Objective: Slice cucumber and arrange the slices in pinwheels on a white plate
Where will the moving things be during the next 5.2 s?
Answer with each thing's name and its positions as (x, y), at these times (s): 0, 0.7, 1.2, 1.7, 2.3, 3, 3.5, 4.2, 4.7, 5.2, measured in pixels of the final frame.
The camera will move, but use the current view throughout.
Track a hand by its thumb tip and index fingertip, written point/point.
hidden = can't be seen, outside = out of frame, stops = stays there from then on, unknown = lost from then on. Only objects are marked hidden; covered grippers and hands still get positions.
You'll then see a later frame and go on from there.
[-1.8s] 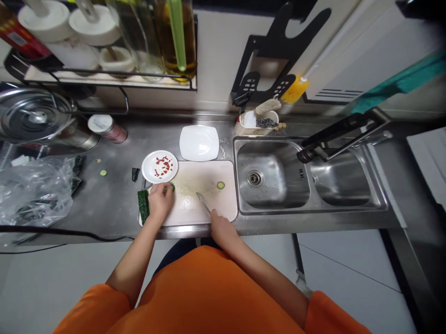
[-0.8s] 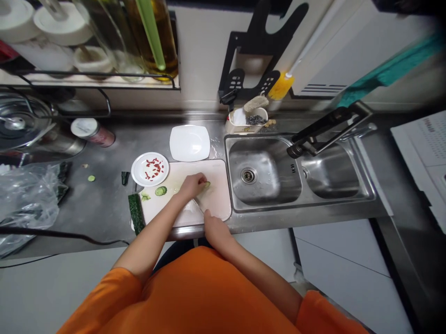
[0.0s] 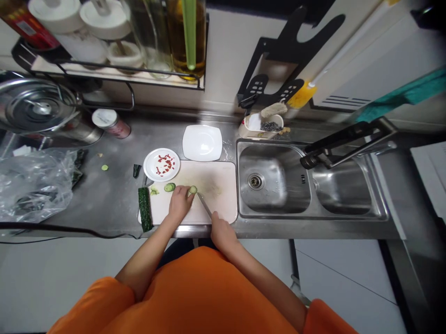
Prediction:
kitchen knife with black handle: (208, 209) (203, 205) (201, 204) (201, 205) (206, 213) (207, 213) (233, 197) (232, 194) (228, 211) (228, 211)
thin cucumber slice: (193, 190) (194, 189) (194, 189) (194, 189) (188, 188) (170, 187) stops
left hand: (192, 193)/(191, 188) (191, 192)/(193, 186) (191, 192)/(192, 186) (191, 192)/(193, 186) (186, 189)/(185, 189) (166, 187)/(165, 184) (167, 187)/(167, 183) (172, 181)/(173, 176) (185, 150)/(184, 147) (189, 150)/(187, 148)
right hand: (219, 226)/(214, 216) (212, 219)/(207, 211) (212, 217)/(206, 210) (211, 221)/(205, 213) (218, 230)/(212, 222) (219, 228)/(213, 220) (232, 220)/(230, 200) (227, 208)/(226, 196) (226, 170)/(225, 168) (225, 154)/(221, 150)

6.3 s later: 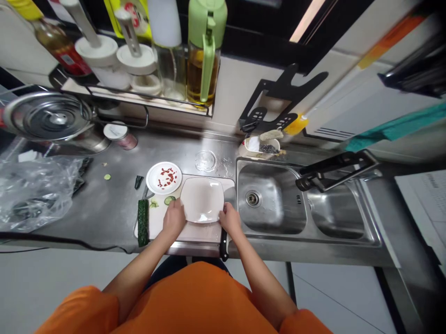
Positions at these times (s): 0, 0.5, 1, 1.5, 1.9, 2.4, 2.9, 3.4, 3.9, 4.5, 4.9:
thin cucumber slice: (169, 200) (169, 200) (169, 200) (169, 200) (188, 207) (202, 206) (203, 203) (204, 189) (203, 187) stops
left hand: (179, 207)/(182, 201) (181, 207)/(181, 200) (169, 201)/(167, 196) (169, 201)/(167, 201) (189, 207)/(185, 207) (200, 201)/(197, 203) (203, 198)/(201, 196) (201, 185)/(203, 181) (201, 180)/(203, 179) (199, 184)/(202, 184) (199, 191)/(204, 186)
right hand: (224, 212)/(222, 207) (223, 211)/(222, 208) (208, 221)/(207, 211) (202, 224)/(200, 219) (197, 208)/(193, 204) (206, 204)/(204, 208) (209, 203)/(207, 206) (208, 193)/(205, 195) (208, 188)/(206, 190) (209, 192)/(206, 191) (206, 202)/(202, 192)

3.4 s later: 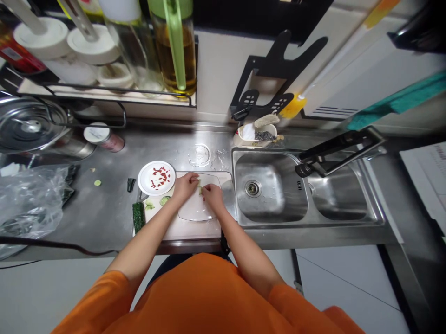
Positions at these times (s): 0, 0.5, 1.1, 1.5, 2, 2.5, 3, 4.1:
thin cucumber slice: (164, 200) (164, 200) (164, 200) (164, 200) (164, 200) (164, 200) (165, 200) (195, 202)
left hand: (197, 181)/(198, 177) (196, 177)/(198, 174) (194, 181)/(197, 180) (195, 188)/(200, 181) (196, 188)/(201, 181) (194, 188)/(199, 181) (160, 202)/(158, 198) (196, 203)/(193, 202)
right hand: (205, 189)/(201, 192) (204, 184)/(202, 185) (205, 188)/(203, 187) (204, 198)/(199, 189) (203, 197)/(199, 189) (204, 198)/(199, 189) (207, 203)/(203, 196) (197, 200)/(196, 200)

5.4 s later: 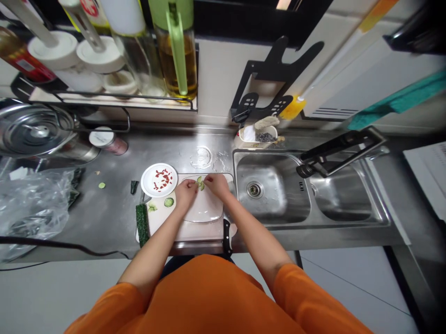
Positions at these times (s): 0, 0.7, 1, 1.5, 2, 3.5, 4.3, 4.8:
thin cucumber slice: (169, 201) (169, 201) (169, 201) (169, 201) (169, 201) (168, 201) (168, 201) (194, 204)
left hand: (197, 184)/(196, 182) (196, 184)/(195, 181) (196, 184)/(195, 181) (196, 185)/(195, 182) (196, 184)/(196, 183) (167, 202)/(165, 202) (167, 201)/(165, 203) (194, 204)/(191, 204)
right hand: (207, 181)/(205, 182) (206, 180)/(205, 182) (206, 180)/(205, 182) (206, 179)/(205, 180) (205, 178)/(205, 181) (208, 211)/(205, 211) (206, 210)/(204, 211) (198, 203)/(197, 201)

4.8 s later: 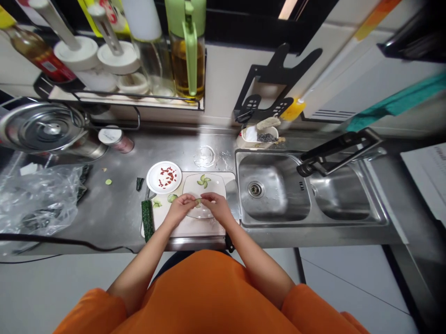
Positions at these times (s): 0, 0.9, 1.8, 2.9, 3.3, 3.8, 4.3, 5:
thin cucumber slice: (199, 200) (210, 205) (219, 194) stops
left hand: (199, 200)/(195, 201) (207, 204)/(208, 200) (215, 196)/(216, 195) (216, 197)/(216, 198) (216, 201)/(218, 199) (215, 202)/(218, 198) (214, 202)/(217, 198) (169, 200)/(167, 197)
right hand: (202, 199)/(201, 197) (215, 204)/(214, 207) (225, 192)/(223, 192) (225, 194)/(225, 194) (225, 204)/(222, 193) (225, 203)/(222, 193) (225, 203)/(223, 193) (220, 206)/(219, 204)

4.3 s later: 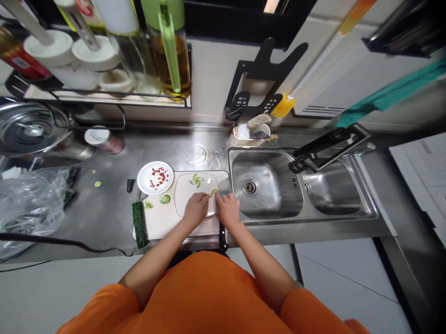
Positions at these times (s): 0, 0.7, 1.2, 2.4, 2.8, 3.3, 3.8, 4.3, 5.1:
thin cucumber slice: (164, 199) (165, 198) (166, 198) (204, 207) (210, 197) (212, 194) stops
left hand: (207, 201)/(210, 196) (161, 200)/(159, 197) (167, 198)/(164, 199) (205, 203)/(201, 206) (207, 197)/(207, 194) (207, 192)/(209, 190) stops
right hand: (218, 202)/(216, 192) (213, 205)/(212, 203) (212, 206)/(210, 206) (208, 207)/(208, 209) (216, 200)/(213, 202) (217, 196)/(216, 199) stops

